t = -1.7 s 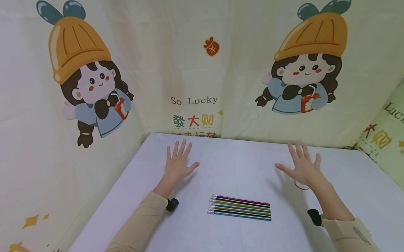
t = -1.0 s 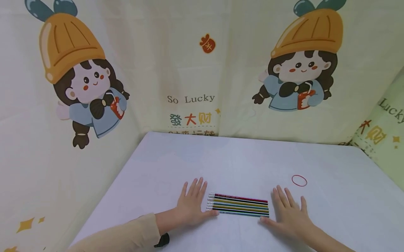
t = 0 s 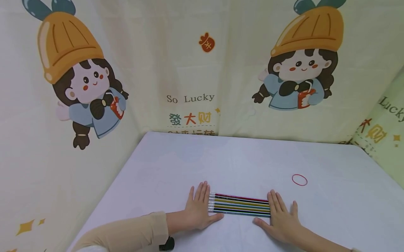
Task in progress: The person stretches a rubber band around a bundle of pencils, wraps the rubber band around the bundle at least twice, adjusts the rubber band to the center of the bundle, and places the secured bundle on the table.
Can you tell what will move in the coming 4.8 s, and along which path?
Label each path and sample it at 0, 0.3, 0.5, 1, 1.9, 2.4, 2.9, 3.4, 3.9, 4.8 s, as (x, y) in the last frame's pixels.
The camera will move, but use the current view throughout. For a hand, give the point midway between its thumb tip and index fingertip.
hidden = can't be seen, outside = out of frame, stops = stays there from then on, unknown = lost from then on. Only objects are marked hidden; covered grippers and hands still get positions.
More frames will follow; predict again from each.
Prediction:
bundle of colored pencils: (239, 205) (239, 205) (239, 205) (239, 205) (239, 206) (239, 206) (239, 204) (238, 198) (237, 180) (236, 174)
right hand: (263, 211) (263, 209) (259, 204) (249, 209) (249, 211) (250, 210) (251, 207) (252, 197) (252, 183) (251, 177)

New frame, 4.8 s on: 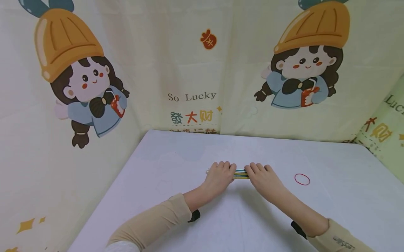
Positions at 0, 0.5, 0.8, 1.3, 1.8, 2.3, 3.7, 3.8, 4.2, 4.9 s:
bundle of colored pencils: (238, 174) (236, 172) (231, 169) stops
left hand: (233, 175) (229, 174) (224, 172) stops
right hand: (253, 177) (254, 172) (263, 168) (260, 175) (261, 173) (260, 174) (270, 174) (281, 174) (303, 183) (303, 183)

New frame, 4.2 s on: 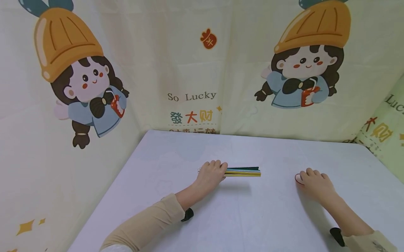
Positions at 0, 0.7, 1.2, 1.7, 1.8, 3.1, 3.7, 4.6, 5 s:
bundle of colored pencils: (230, 172) (230, 172) (230, 172) (231, 173) (231, 173) (227, 166) (226, 159) (230, 162) (231, 166)
red rubber band: (301, 179) (297, 179) (296, 175) (266, 172) (265, 171) (249, 169) (248, 165) (255, 165) (257, 168)
left hand: (223, 174) (224, 175) (224, 175) (225, 175) (225, 175) (219, 170) (219, 165) (222, 164) (224, 165)
right hand: (304, 183) (303, 183) (300, 182) (271, 175) (268, 174) (254, 189) (253, 184) (259, 171) (261, 165)

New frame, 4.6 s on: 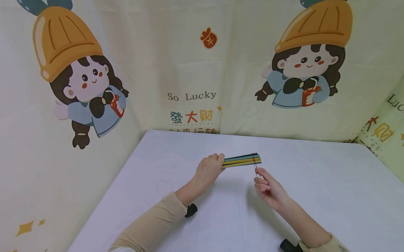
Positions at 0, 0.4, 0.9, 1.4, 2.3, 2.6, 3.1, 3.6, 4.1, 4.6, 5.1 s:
bundle of colored pencils: (230, 162) (232, 166) (232, 171) (232, 169) (227, 159) (226, 158) (228, 159) (228, 156) (229, 159) (232, 163) (232, 168)
red rubber band: (256, 165) (258, 169) (260, 174) (256, 168) (250, 161) (251, 159) (254, 157) (253, 155) (254, 159) (258, 165) (261, 173)
right hand: (260, 171) (262, 165) (259, 166) (255, 169) (252, 176) (255, 179) (261, 176) (262, 170) (260, 167) stops

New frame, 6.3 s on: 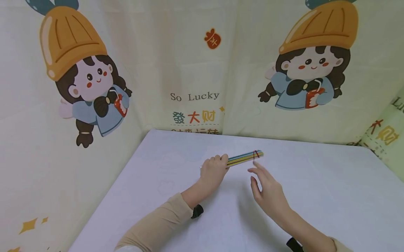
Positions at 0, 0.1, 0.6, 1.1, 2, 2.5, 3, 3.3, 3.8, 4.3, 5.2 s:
bundle of colored pencils: (234, 161) (230, 157) (232, 166) (234, 170) (238, 174) (235, 172) (238, 173) (234, 169) (236, 173) (239, 171) (241, 174)
red rubber band: (256, 155) (252, 150) (258, 163) (258, 170) (258, 172) (258, 172) (255, 170) (253, 169) (252, 173) (254, 171) hidden
left hand: (226, 164) (224, 162) (226, 167) (227, 172) (230, 173) (226, 173) (229, 171) (224, 170) (226, 173) (228, 169) (231, 172)
right hand: (252, 176) (250, 180) (264, 164) (263, 170) (258, 174) (262, 174) (252, 173) (260, 172) (256, 176) (256, 171) (249, 177)

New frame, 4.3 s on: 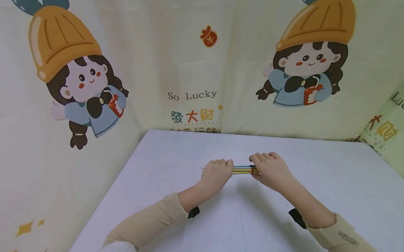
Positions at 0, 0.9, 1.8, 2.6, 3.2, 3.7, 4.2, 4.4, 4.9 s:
red rubber band: (252, 169) hidden (246, 169) hidden hidden hidden (234, 163) stops
left hand: (226, 168) (229, 170) (213, 164) (220, 169) (219, 171) (221, 169) (214, 162) (214, 161) (220, 162)
right hand: (254, 170) (248, 175) (255, 172) (243, 175) (244, 178) (239, 176) (250, 166) stops

